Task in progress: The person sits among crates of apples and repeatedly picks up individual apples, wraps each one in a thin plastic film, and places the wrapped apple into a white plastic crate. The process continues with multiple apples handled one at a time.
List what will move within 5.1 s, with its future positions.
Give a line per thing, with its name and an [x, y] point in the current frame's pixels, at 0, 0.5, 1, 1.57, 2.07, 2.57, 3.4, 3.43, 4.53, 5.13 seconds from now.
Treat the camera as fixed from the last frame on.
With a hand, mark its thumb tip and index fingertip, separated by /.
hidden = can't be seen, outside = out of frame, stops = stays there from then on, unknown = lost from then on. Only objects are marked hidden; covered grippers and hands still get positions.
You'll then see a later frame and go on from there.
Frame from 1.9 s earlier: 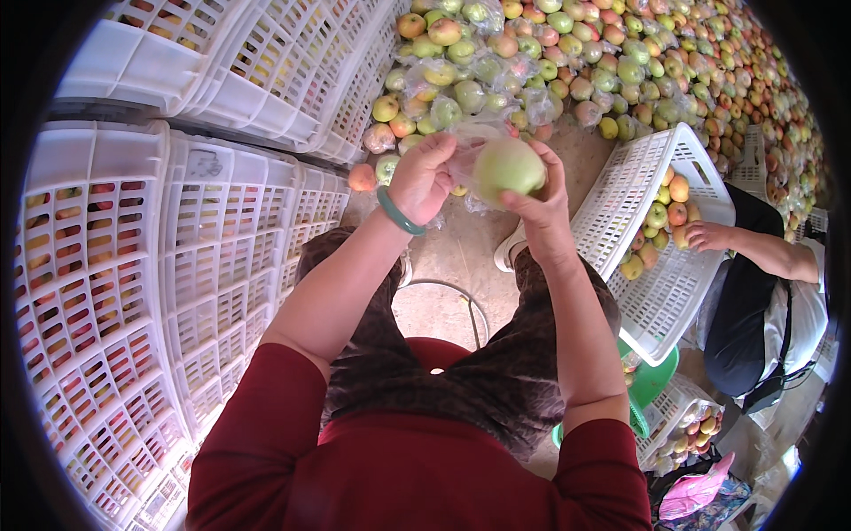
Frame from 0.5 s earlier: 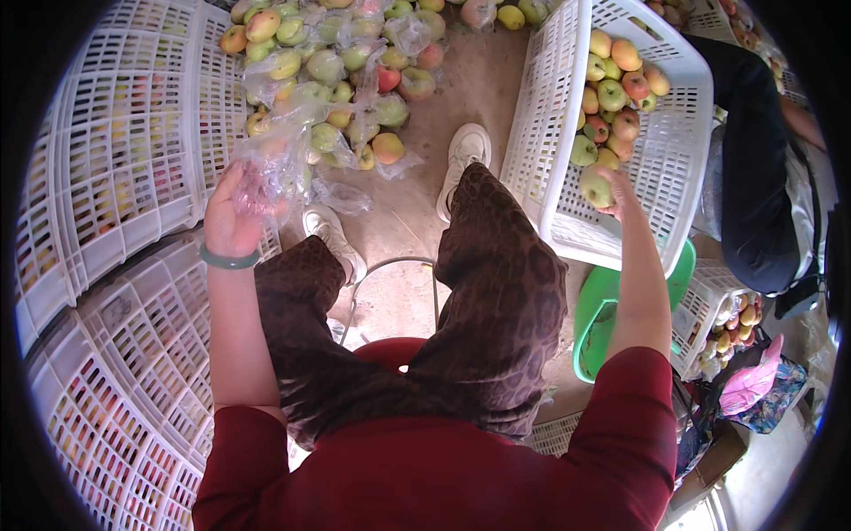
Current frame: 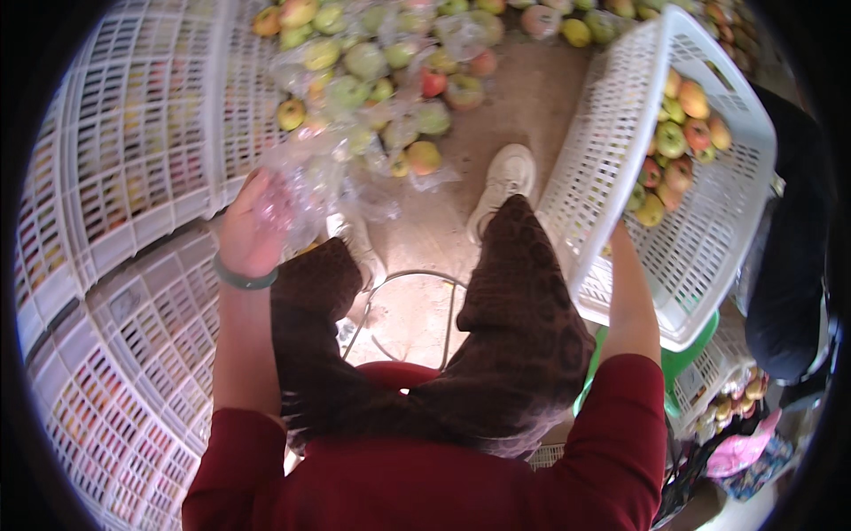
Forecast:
clear plastic bag: [304, 186] [283, 197] [362, 227] [405, 243] [426, 252] stops
green apple: hidden [363, 135] [363, 135] [366, 134] [355, 131] [308, 220] [317, 188] [317, 188] [307, 197] [317, 203]
clear plastic bag: hidden [369, 148] [369, 148] [364, 152] [359, 156] [366, 204] [352, 180] [353, 180] [358, 208] [377, 194]
left hand: [259, 180]/[268, 176] [266, 181]/[270, 176] [436, 271]/[437, 267] [431, 252]/[424, 237] [348, 182]/[344, 176] [305, 265]/[301, 183] [342, 215]/[306, 156] [341, 217]/[307, 156] [331, 214]/[320, 162] [341, 230]/[327, 171]
right hand: [582, 230]/[599, 212] [609, 213]/[616, 207] [507, 145]/[506, 139] [371, 146]/[359, 125] [347, 130]/[357, 122] [337, 174]/[315, 201] [342, 200]/[359, 182] [344, 200]/[360, 184] [344, 210]/[357, 200] [391, 171]/[398, 161]

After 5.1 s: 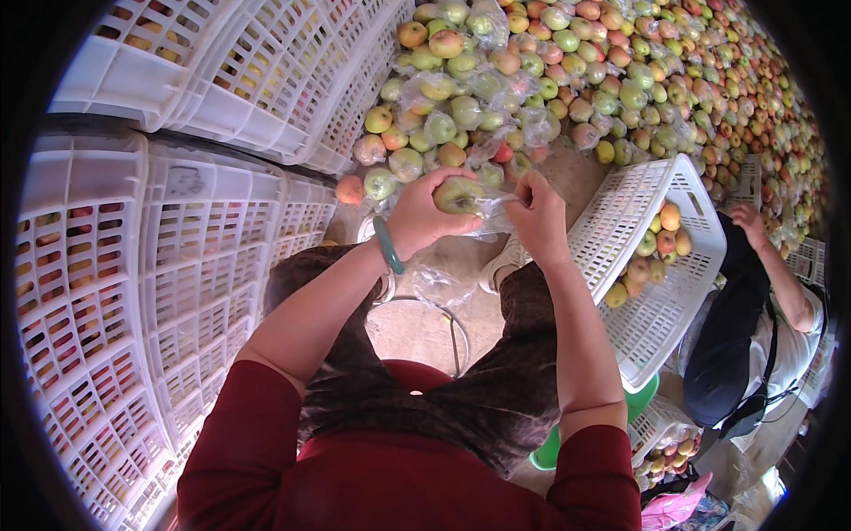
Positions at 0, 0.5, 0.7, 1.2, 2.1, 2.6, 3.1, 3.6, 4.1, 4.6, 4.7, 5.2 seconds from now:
green apple: [459, 198] [478, 228] [477, 204] [471, 201] [488, 225] [488, 207] [670, 231] [593, 299] hidden hidden hidden hidden
clear plastic bag: [489, 212] [493, 220] [503, 207] [505, 217] [459, 255] hidden hidden hidden hidden hidden hidden hidden
left hand: [474, 224]/[472, 180] [465, 226]/[492, 204] [455, 186]/[489, 173] [449, 168]/[484, 169] [488, 258]/[505, 176] [490, 232]/[494, 158] [453, 289]/[462, 271] [417, 324]/[430, 314] [425, 308]/[430, 304] [446, 319]/[445, 316] [450, 321]/[451, 313] [472, 255]/[466, 249]
right hand: [513, 201]/[522, 197] [507, 201]/[513, 190] [510, 199]/[519, 185] [533, 178]/[531, 175] [493, 215]/[492, 201] [482, 214]/[501, 183] [694, 238]/[673, 220] [592, 290]/[606, 293] [565, 290]/[580, 283] [610, 283]/[612, 278] [635, 263]/[635, 261] [466, 183]/[470, 161]

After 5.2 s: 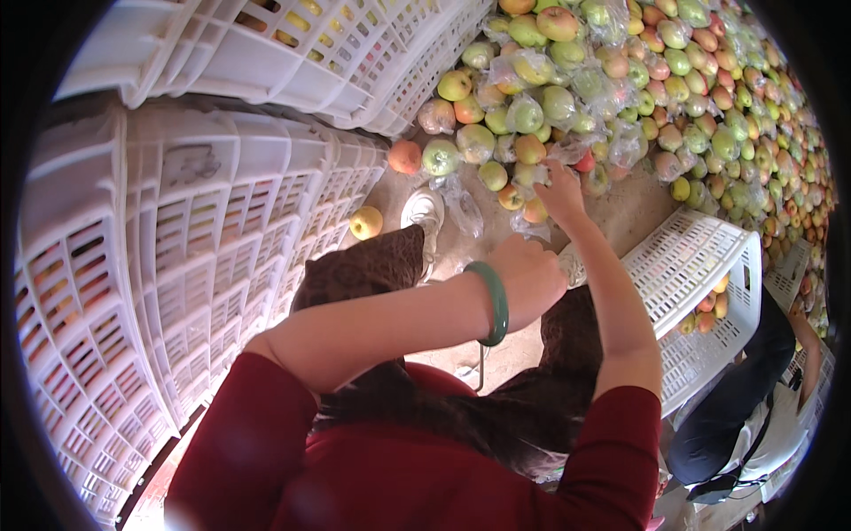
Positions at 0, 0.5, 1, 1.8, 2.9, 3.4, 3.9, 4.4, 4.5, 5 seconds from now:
large green apple: [558, 104] [558, 104] [551, 129] [627, 230] [615, 205] [587, 206] [578, 213] [577, 200] [578, 202] [582, 240]
clear plastic bag: [560, 106] [560, 106] [539, 127] [621, 239] [613, 222] [580, 239] [565, 251] [573, 240] [573, 243] [568, 259]
left hand: [541, 295]/[535, 285] [542, 256]/[539, 250] [565, 206]/[581, 182] [623, 262]/[635, 191] [609, 259]/[639, 164] [618, 234]/[599, 173] [601, 241]/[587, 187] [598, 234]/[583, 177] [597, 232]/[581, 179] [595, 250]/[607, 213]
right hand: [537, 184]/[547, 160] [504, 126]/[535, 103] [548, 139]/[560, 113] [647, 285]/[669, 238] [632, 246]/[648, 227] [623, 239]/[626, 236] [587, 252]/[598, 250] [606, 243]/[616, 245] [607, 242]/[617, 243] [615, 230]/[625, 233]

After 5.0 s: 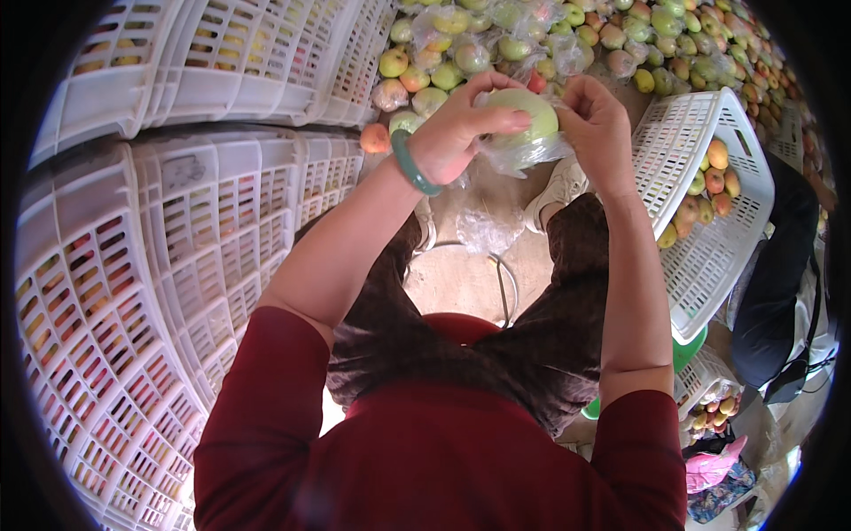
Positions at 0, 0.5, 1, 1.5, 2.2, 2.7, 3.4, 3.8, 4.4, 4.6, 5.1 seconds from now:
large green apple: [520, 125] [476, 91] [453, 88] [438, 95] [509, 121] [529, 153] [704, 141] [687, 224] [645, 244] [644, 243] hidden
clear plastic bag: [520, 150] [515, 131] [503, 126] [514, 139] [496, 172] [494, 165] [501, 151] [520, 173] [532, 195] stops
left hand: [521, 118]/[529, 91] [422, 62]/[496, 49] [416, 62]/[469, 54] [416, 70]/[470, 61] [474, 75]/[523, 93] [522, 102]/[515, 110] [489, 99]/[496, 102] [524, 138]/[522, 144] [532, 172]/[529, 177] [534, 175]/[531, 178] [529, 188]/[519, 186]
right hand: [554, 109]/[566, 109] [532, 134]/[535, 127] [527, 143]/[530, 136] [529, 151]/[524, 130] [502, 163]/[522, 85] [541, 169]/[521, 118] [736, 144]/[705, 124] [700, 220]/[692, 214] [639, 234]/[654, 233] [631, 235]/[649, 235] [633, 228]/[650, 226]

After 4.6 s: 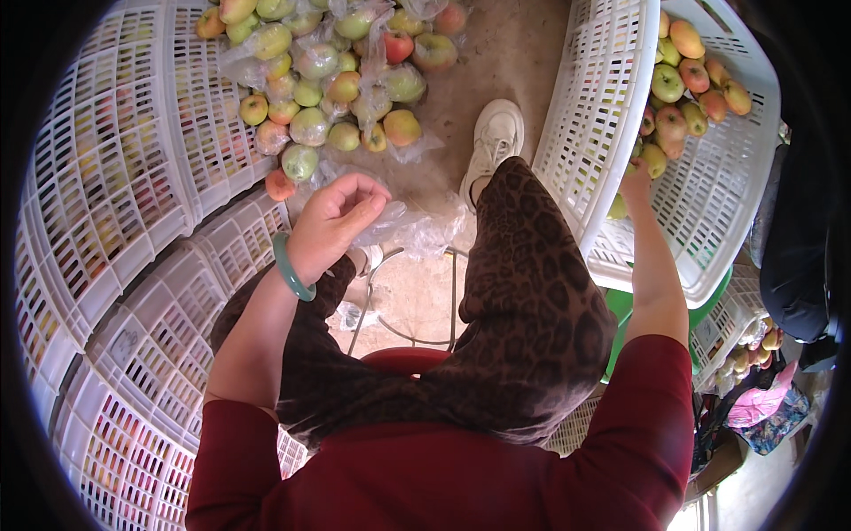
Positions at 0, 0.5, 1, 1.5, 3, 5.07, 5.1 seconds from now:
clear plastic bag: [387, 226] [387, 226] [418, 229] [416, 220] [377, 209] hidden hidden
yellow-brown apple in plastic film: [402, 127] [402, 127] [402, 127] [402, 127] [406, 143] [243, 248] [239, 253]
left hand: [382, 200]/[388, 200] [395, 210]/[389, 206] [416, 230]/[410, 224] [419, 222]/[412, 213] [458, 281]/[457, 243] [247, 288]/[232, 238] [243, 293]/[227, 244]
right hand: [610, 171]/[634, 163] [611, 160]/[633, 151] [657, 121]/[670, 104] [435, 128]/[433, 102] [408, 169]/[411, 121] [259, 281]/[221, 205] [257, 284]/[218, 209]

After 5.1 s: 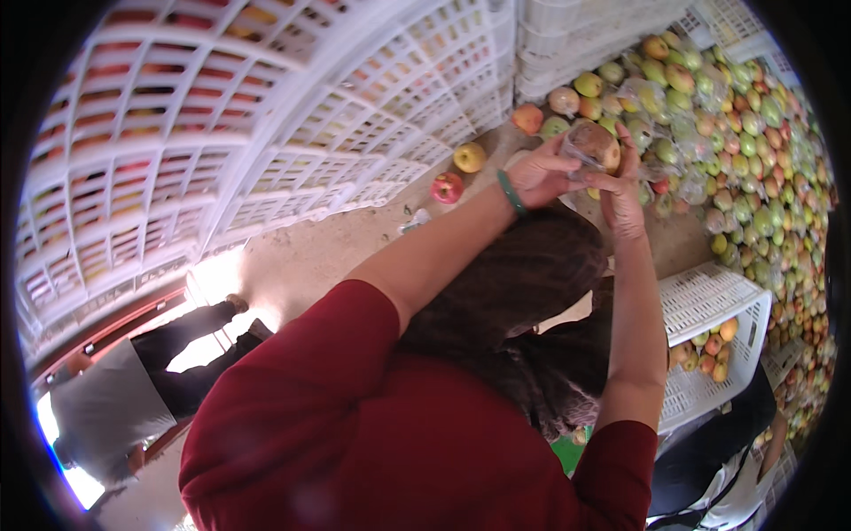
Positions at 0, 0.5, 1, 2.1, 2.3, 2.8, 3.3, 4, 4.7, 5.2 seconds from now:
yellow-brown apple in plastic film: [593, 149] [549, 152] [494, 156] [394, 218] [398, 218] [414, 214] [417, 217] hidden hidden hidden
red stool with metal legs: [515, 310] [515, 310] [515, 310] [515, 310] [515, 310] [515, 310] [515, 310] [515, 310] [515, 305] [566, 322]
left hand: [579, 164]/[588, 131] [555, 175]/[553, 126] [489, 158]/[497, 134] [401, 215]/[389, 208] [411, 214]/[392, 207] [422, 227]/[407, 200] [415, 241]/[407, 200] [422, 240]/[412, 216] [499, 230]/[492, 215] [517, 221]/[515, 218]
right hand: [588, 176]/[615, 124] [545, 182]/[573, 115] [603, 208]/[634, 164] [637, 227]/[647, 211] [631, 233]/[644, 219] [624, 236]/[635, 223] [620, 232]/[633, 218] [543, 279]/[549, 273] [492, 328]/[480, 327] [533, 344]/[532, 348]

